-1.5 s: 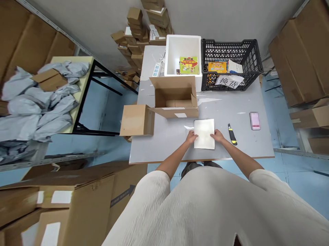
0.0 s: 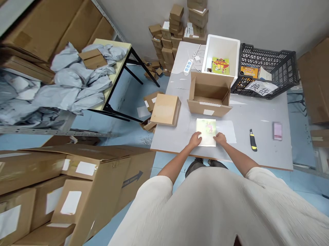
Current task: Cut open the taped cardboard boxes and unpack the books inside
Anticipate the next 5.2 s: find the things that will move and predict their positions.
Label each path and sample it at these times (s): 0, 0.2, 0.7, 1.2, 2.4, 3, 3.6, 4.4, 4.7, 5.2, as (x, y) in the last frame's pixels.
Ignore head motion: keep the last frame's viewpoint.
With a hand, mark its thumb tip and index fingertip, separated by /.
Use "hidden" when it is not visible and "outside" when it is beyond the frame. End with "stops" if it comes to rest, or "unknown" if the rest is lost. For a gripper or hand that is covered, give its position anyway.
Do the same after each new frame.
white and green picture book: (206, 133) (206, 132) (203, 131) (200, 131) (208, 134) (210, 135) (210, 135) (206, 135) (211, 134) (228, 135)
translucent white wrapping paper: (218, 132) (218, 132) (219, 132) (217, 133) (228, 132) (228, 134) (225, 132) (224, 133) (224, 136) (207, 134)
left hand: (201, 138)/(202, 134) (202, 139)/(202, 135) (208, 132)/(205, 130) (199, 134)/(198, 130) (208, 142)/(207, 137) (207, 137)/(208, 133) (196, 131)/(197, 132) (199, 136)/(198, 134) (192, 134)/(191, 131) (194, 129)/(196, 127)
right hand: (214, 138)/(215, 137) (217, 137)/(216, 137) (210, 131)/(210, 133) (213, 143)/(213, 135) (216, 139)/(215, 138) (216, 136)/(218, 137) (212, 135)/(210, 133) (214, 138)/(215, 136) (218, 137)/(217, 136) (231, 135)/(232, 132)

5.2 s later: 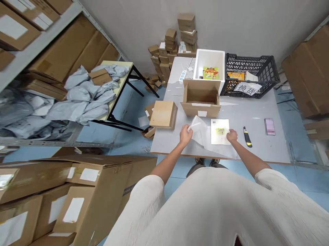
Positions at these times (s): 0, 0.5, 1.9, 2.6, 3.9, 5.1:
translucent white wrapping paper: (202, 133) (208, 139) (207, 131) (216, 116) (202, 96) (204, 98)
left hand: (189, 129)/(191, 128) (207, 137)/(204, 134) (207, 127)/(204, 128) (216, 117)/(214, 117) (195, 110)/(193, 105) unknown
right hand: (226, 134)/(227, 131) (209, 139)/(209, 138) (205, 133)/(206, 129) (217, 119)/(220, 117) (208, 96)/(206, 94) (224, 134)/(224, 131)

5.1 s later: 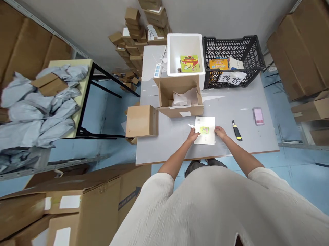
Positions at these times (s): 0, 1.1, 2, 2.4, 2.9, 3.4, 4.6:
white and green picture book: (205, 131) (217, 131) (214, 130) (211, 130) (207, 131) (210, 128) (205, 130)
right hand: (214, 131)/(214, 128) (226, 130)/(225, 124) (219, 128)/(223, 128) (212, 128)/(214, 129) (214, 133)/(215, 131) (216, 130)/(220, 127) (213, 135)/(213, 133)

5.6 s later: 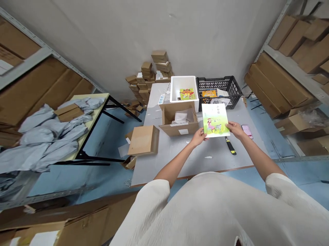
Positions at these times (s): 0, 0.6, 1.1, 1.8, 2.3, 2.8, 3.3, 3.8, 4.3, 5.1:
white and green picture book: (215, 120) (193, 100) (184, 91) (184, 94) stops
translucent white wrapping paper: (181, 118) (181, 118) (181, 118) (181, 118) (181, 118) (182, 121) (184, 121) (177, 122) (135, 120) (102, 153)
open cardboard box: (179, 119) (179, 119) (179, 119) (180, 119) (180, 120) (183, 121) (183, 121) (176, 120) (132, 114) (99, 152)
left hand: (209, 133)/(207, 129) (187, 112)/(185, 110) (177, 101)/(172, 96) (166, 115)/(167, 112) (167, 132)/(165, 124) (171, 132)/(169, 129) (172, 133)/(171, 131) (163, 138)/(159, 133) (118, 142)/(111, 134) (94, 166)/(88, 156)
right hand: (223, 124)/(223, 123) (201, 110)/(202, 107) (194, 101)/(196, 97) (199, 116)/(198, 115) (197, 129)/(195, 120) (199, 130)/(198, 126) (203, 129)/(201, 123) (198, 128)/(196, 122) (164, 127)/(163, 119) (131, 137)/(132, 124)

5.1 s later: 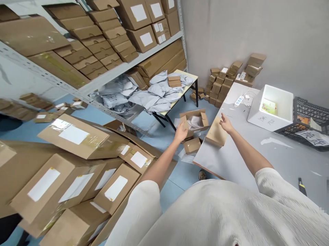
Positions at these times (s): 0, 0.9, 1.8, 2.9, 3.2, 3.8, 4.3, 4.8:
small taped cardboard box: (217, 131) (220, 132) (262, 151) (260, 150) (265, 152) (268, 155) (270, 150) (267, 153)
left hand: (188, 129)/(187, 120) (213, 140)/(214, 132) (257, 162)/(256, 154) (251, 158)/(252, 154) (256, 155)/(256, 148) (258, 155)/(256, 145) (258, 151)/(251, 141) (257, 150)/(255, 142)
right hand: (218, 123)/(220, 112) (226, 141)/(227, 133) (269, 165)/(270, 154) (273, 150)/(273, 146) (280, 160)/(280, 158) (281, 167)/(278, 161) (281, 167)/(279, 156) (285, 164)/(284, 156)

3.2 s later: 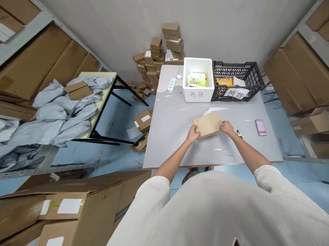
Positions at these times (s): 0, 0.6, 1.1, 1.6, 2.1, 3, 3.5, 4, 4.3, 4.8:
small taped cardboard box: (207, 125) (209, 127) (209, 122) (208, 126) (208, 124) (207, 133) (206, 129) (207, 134) (207, 131) (204, 128)
left hand: (198, 133)/(198, 126) (199, 132)/(197, 123) (198, 129)/(192, 121) (197, 129)/(194, 121) (197, 127)/(193, 118) unknown
right hand: (220, 126)/(221, 124) (222, 132)/(220, 127) (220, 133)/(218, 123) (222, 129)/(222, 121) (220, 126)/(222, 118) (219, 129)/(220, 126) (222, 125)/(223, 120) (221, 126)/(218, 130) (222, 127)/(219, 129) (221, 123)/(217, 125)

